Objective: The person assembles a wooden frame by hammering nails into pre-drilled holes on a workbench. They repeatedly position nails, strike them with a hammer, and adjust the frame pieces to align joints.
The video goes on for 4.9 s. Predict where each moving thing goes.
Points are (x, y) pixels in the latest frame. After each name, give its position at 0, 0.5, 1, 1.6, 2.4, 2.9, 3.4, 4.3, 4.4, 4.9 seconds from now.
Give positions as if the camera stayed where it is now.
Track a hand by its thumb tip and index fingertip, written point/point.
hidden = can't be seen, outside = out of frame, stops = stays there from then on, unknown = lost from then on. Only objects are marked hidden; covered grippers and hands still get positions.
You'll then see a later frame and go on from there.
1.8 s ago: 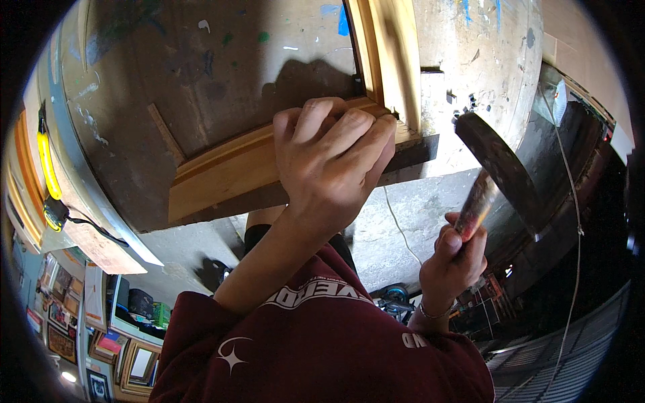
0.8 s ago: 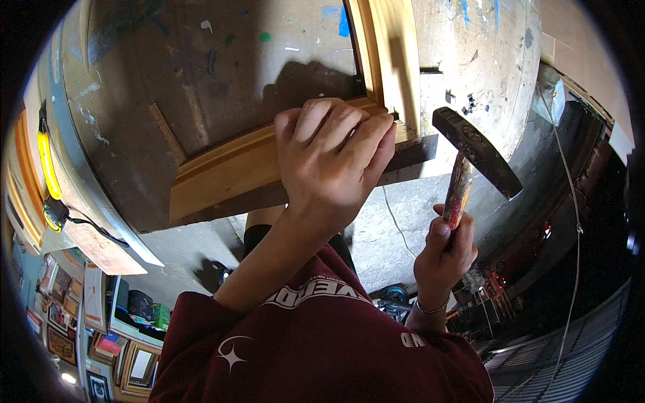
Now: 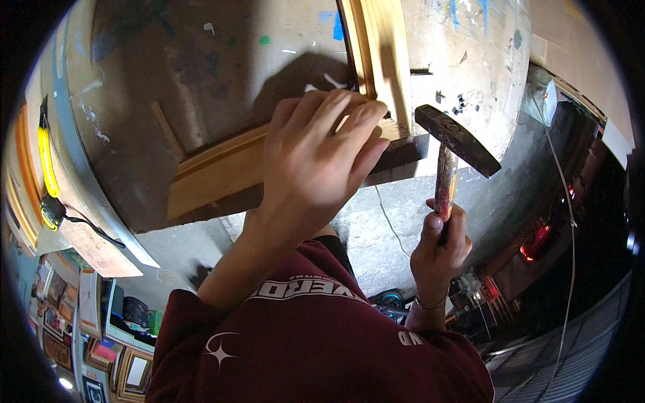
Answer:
hammer with worn yellow and black handle: (445, 179) (441, 183) (439, 187) (450, 136) (450, 82) (452, 81) (454, 85) (453, 191) (423, 178) (471, 201)
left hand: (380, 142)/(381, 106) (369, 127)/(377, 112) (374, 126)/(374, 122) (374, 128)/(377, 121) (359, 130)/(366, 114) (370, 130)/(370, 120) (377, 133)/(373, 124) (369, 124)/(370, 117) stops
right hand: (435, 211)/(432, 201) (425, 216)/(429, 206) (423, 217)/(426, 207) (417, 170)/(415, 159) (384, 118)/(404, 108) (385, 118)/(405, 108) (385, 120)/(405, 110) (429, 217)/(431, 202) (420, 206)/(424, 197) (431, 218)/(432, 204)

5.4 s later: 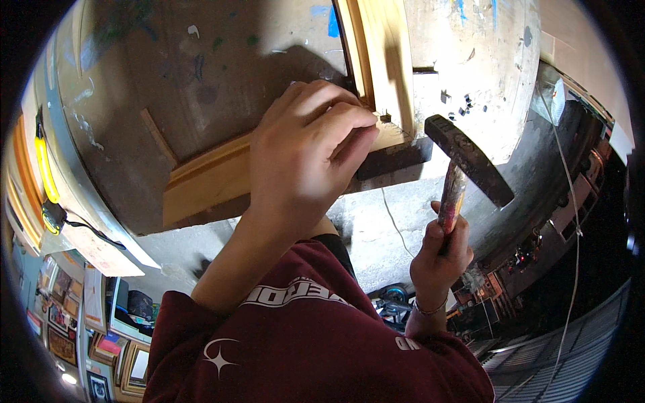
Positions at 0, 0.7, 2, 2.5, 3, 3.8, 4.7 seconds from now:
hammer with worn yellow and black handle: (453, 193) (507, 258) (430, 173) (419, 178) (464, 228) (490, 35) (466, 1)
L-shaped joined wooden frame half: (385, 111) (387, 113) (386, 109) (386, 110) (385, 108) (360, 108) hidden
left hand: (365, 136)/(366, 115) (359, 142)/(413, 72) (360, 135)/(417, 77) (357, 136)/(415, 79) (353, 137)/(413, 76) (308, 152)/(318, 102) unknown
right hand: (434, 221)/(436, 206) (451, 252)/(451, 231) (416, 205)/(422, 196) (417, 211)/(418, 212) (423, 217)/(422, 216) (496, 30)/(495, 23) (281, 343)/(206, 354)

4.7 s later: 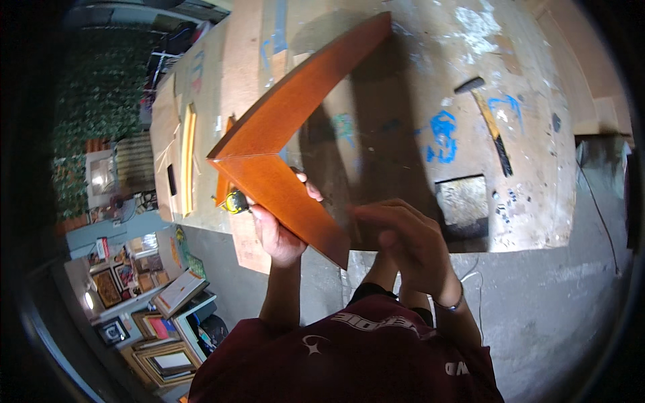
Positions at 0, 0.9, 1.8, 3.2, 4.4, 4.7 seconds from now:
L-shaped joined wooden frame half: (254, 156) (267, 188) (236, 219) (461, 242) (454, 355) (442, 347)
left hand: (245, 212)/(275, 165) (258, 216)/(293, 192) (248, 240)/(255, 229) (451, 310)/(442, 220) (429, 401)/(457, 359) (413, 383)/(443, 344)
right hand: (377, 235)/(363, 211) (322, 208)/(327, 166) (260, 220)/(285, 177) (448, 296)/(499, 291) (425, 366)/(461, 349) (421, 356)/(462, 348)

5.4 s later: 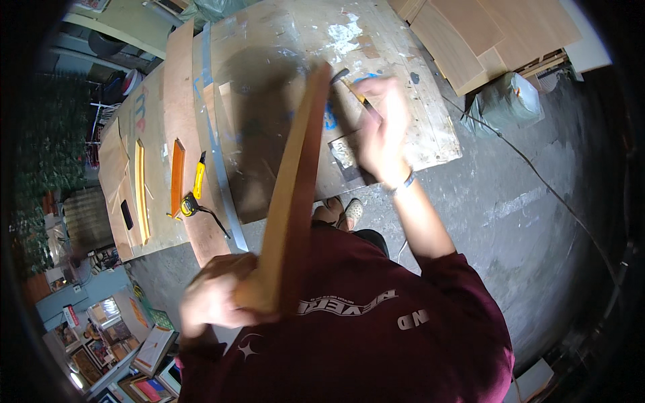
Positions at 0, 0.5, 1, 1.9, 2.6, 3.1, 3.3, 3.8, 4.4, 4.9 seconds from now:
hammer with worn yellow and black handle: (356, 93) (375, 89) (391, 178) (406, 167) (426, 129) (417, 133) (413, 135) (401, 140) stops
L-shaped joined wooden frame half: (280, 247) (357, 158) (356, 154) (355, 145) (320, 121) (239, 161) (217, 169) (191, 207) (165, 237) (171, 268)
left hand: (273, 317)/(264, 263) (352, 178)/(341, 161) (342, 175)/(333, 156) (342, 165)/(332, 148) (322, 153)/(300, 135) (251, 206)/(245, 196) (238, 204)/(230, 195) (207, 233)/(201, 223) (201, 277)/(193, 266) (208, 296)/(204, 295)
right hand: (347, 109)/(351, 101) (384, 107)/(395, 103) (393, 200)/(398, 206) (394, 185)/(400, 194) (430, 146)/(440, 145) (301, 128)/(306, 99) (281, 136)/(307, 124) (230, 182)/(257, 174) (178, 211)/(199, 200) (171, 240)/(185, 226)

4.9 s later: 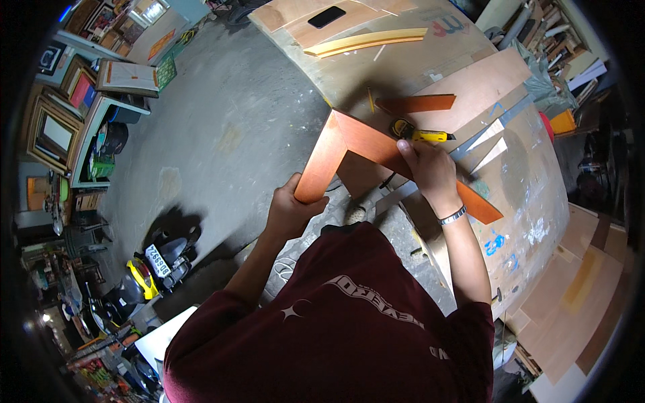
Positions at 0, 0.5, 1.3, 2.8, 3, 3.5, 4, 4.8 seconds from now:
L-shaped joined wooden frame half: (343, 132) (348, 140) (436, 188) (448, 273) (440, 258) (445, 204) (450, 180) (443, 157)
left hand: (327, 200)/(317, 189) (327, 206)/(312, 192) (374, 225)/(368, 194) (391, 274)/(393, 248) (386, 266)/(385, 238) (416, 241)/(410, 226) (428, 233)/(420, 206) (434, 205)/(423, 189)
right hand: (402, 143)/(412, 153) (397, 150)/(411, 166) (463, 229)/(456, 246) (446, 302)/(431, 305) (439, 295)/(428, 302) (473, 233)/(472, 254) (481, 196)/(480, 209) (474, 283)/(477, 283)

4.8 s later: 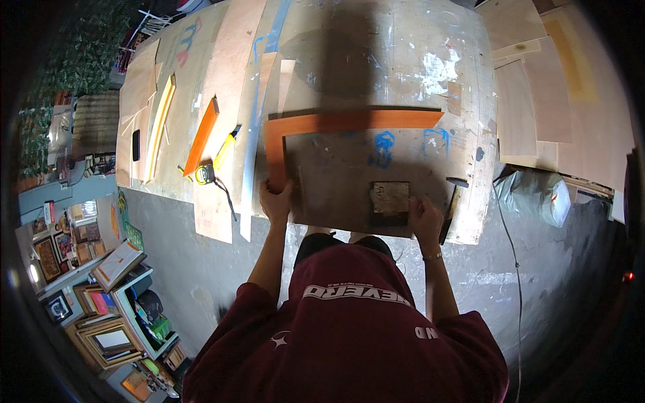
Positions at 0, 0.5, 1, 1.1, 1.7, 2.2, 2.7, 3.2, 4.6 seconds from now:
L-shaped joined wooden frame half: (277, 128) (267, 109) (268, 17) (272, 18) (257, 18) (257, 18) (257, 18) (257, 18) hidden
short orange mitered molding: (202, 136) (202, 136) (211, 129) (215, 133) (213, 160) (358, 157) (345, 212) (343, 208) (342, 205)
long pale mitered molding: (159, 128) (159, 128) (159, 128) (159, 128) (159, 128) (155, 117) (289, 112) (370, 133) (400, 159)
left hand: (291, 181)/(272, 179) (274, 166)/(258, 159) (209, 148)/(196, 140) (215, 153)/(203, 142) (201, 141)/(209, 138) (165, 139)/(157, 133) (260, 108)/(276, 89) (355, 116)/(373, 114) (344, 214)/(368, 205)
right hand: (408, 201)/(416, 194) (375, 120)/(381, 98) (339, 48)/(353, 37) (339, 46)/(354, 36) (245, 153)/(234, 134) (369, 190)/(381, 163) (366, 214)/(354, 200) (355, 216)/(351, 197) (391, 174)/(410, 174)

